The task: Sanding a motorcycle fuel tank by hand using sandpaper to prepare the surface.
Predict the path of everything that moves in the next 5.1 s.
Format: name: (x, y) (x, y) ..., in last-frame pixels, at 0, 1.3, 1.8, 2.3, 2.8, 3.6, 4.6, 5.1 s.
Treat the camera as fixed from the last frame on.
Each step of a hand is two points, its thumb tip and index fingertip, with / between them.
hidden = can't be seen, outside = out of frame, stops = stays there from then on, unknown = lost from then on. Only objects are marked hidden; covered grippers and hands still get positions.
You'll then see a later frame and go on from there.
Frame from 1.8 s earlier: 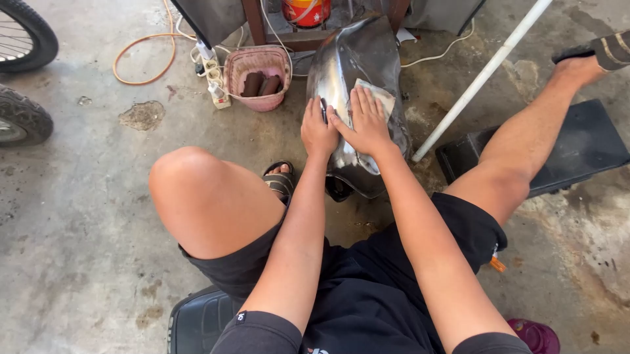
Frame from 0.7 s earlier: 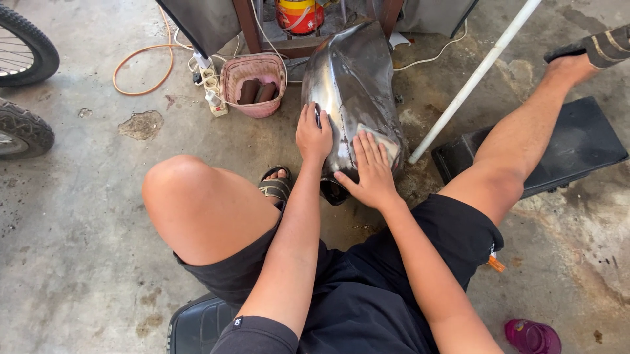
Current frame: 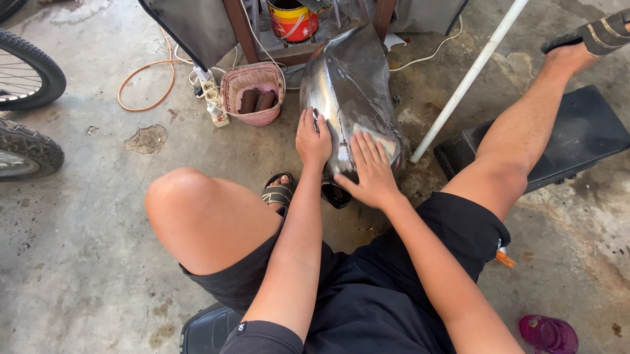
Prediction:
folded sandpaper sheet: (375, 144) (361, 114) (373, 144) (370, 133) (360, 106) (365, 125) (370, 114) (377, 137)
right hand: (333, 178)/(350, 138) (321, 139)/(337, 109) (330, 176)/(347, 139) (327, 167)/(346, 130) (316, 132)/(337, 101) (321, 163)/(342, 122) (325, 141)/(347, 107) (333, 171)/(353, 133)

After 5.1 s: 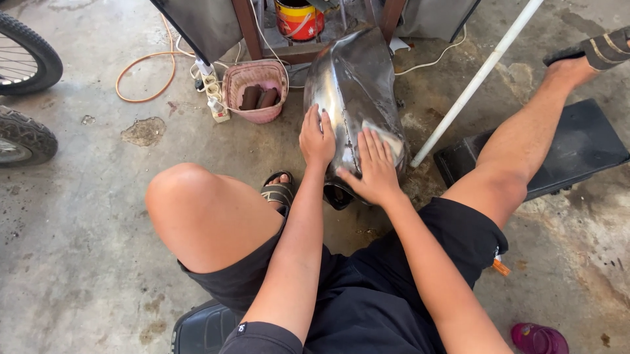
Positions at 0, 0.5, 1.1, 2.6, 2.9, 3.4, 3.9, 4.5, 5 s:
folded sandpaper sheet: (382, 141) (381, 151) (381, 143) (375, 138) (376, 155) (377, 164) (378, 146) (380, 162) (381, 161)
right hand: (336, 173)/(358, 135) (335, 180)/(356, 143) (337, 174)/(357, 137) (332, 169)/(350, 133) (334, 186)/(352, 148) (336, 190)/(352, 156) (335, 170)/(355, 140) (339, 186)/(359, 155) (340, 184)/(359, 154)

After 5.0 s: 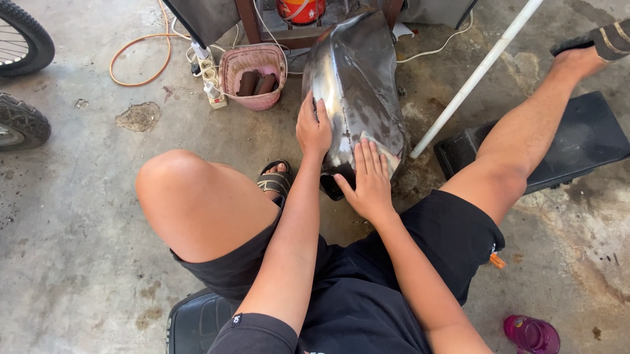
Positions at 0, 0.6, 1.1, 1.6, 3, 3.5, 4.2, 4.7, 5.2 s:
folded sandpaper sheet: (378, 152) (380, 133) (378, 142) (382, 150) (381, 138) (381, 132) (383, 146) (381, 134) (380, 131)
right hand: (335, 176)/(356, 145) (330, 155)/(357, 123) (331, 166)/(354, 135) (338, 173)/(360, 143) (337, 156)/(359, 129) (338, 151)/(358, 123) (341, 166)/(359, 137) (338, 154)/(359, 125) (339, 150)/(358, 122)

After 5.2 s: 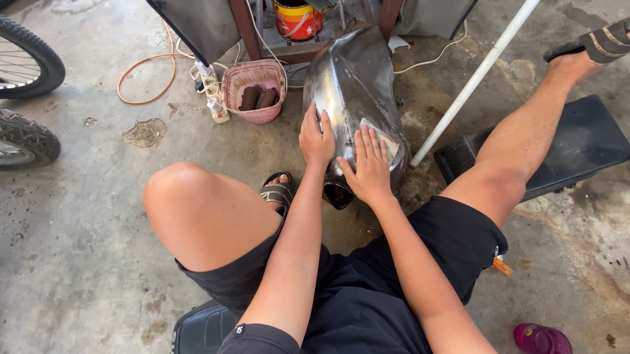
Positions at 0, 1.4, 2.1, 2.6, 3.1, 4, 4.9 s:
folded sandpaper sheet: (378, 140) (382, 155) (378, 139) (378, 142) (378, 152) (378, 156) (376, 148)
right hand: (338, 159)/(356, 132) (341, 175)/(358, 147) (337, 160)/(355, 131) (338, 162)/(356, 135) (335, 176)/(355, 145) (337, 178)/(355, 149) (336, 168)/(353, 141)

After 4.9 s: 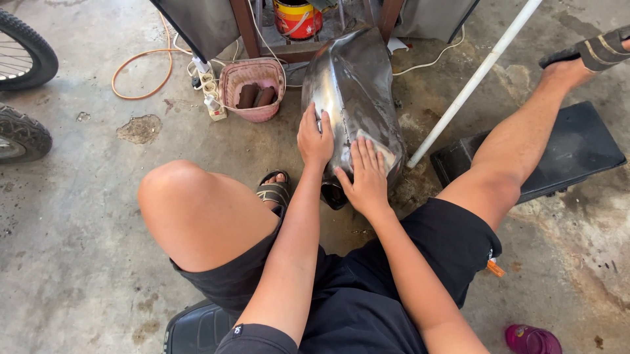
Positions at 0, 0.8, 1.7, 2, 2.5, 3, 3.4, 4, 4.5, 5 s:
right hand: (335, 169)/(352, 143) (338, 175)/(352, 148) (337, 171)/(355, 143) (339, 183)/(357, 154) (337, 173)/(353, 146) (334, 163)/(352, 137) (335, 164)/(353, 137) (333, 177)/(352, 148) (335, 183)/(352, 155) (336, 181)/(353, 153)

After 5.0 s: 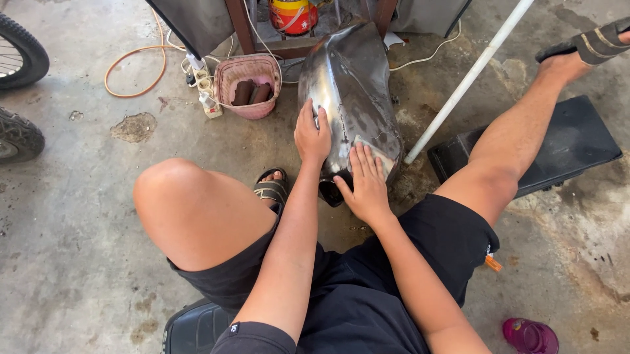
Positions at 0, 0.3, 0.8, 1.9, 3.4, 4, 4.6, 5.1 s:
folded sandpaper sheet: (374, 157) (373, 150) (373, 159) (373, 143) (372, 156) (372, 138) (372, 156) (373, 154)
right hand: (334, 178)/(350, 150) (333, 171)/(351, 142) (333, 180)/(349, 152) (331, 163)/(350, 135) (331, 177)/(348, 148) (330, 157)/(349, 130) (330, 179)/(348, 149) (331, 176)/(351, 147)

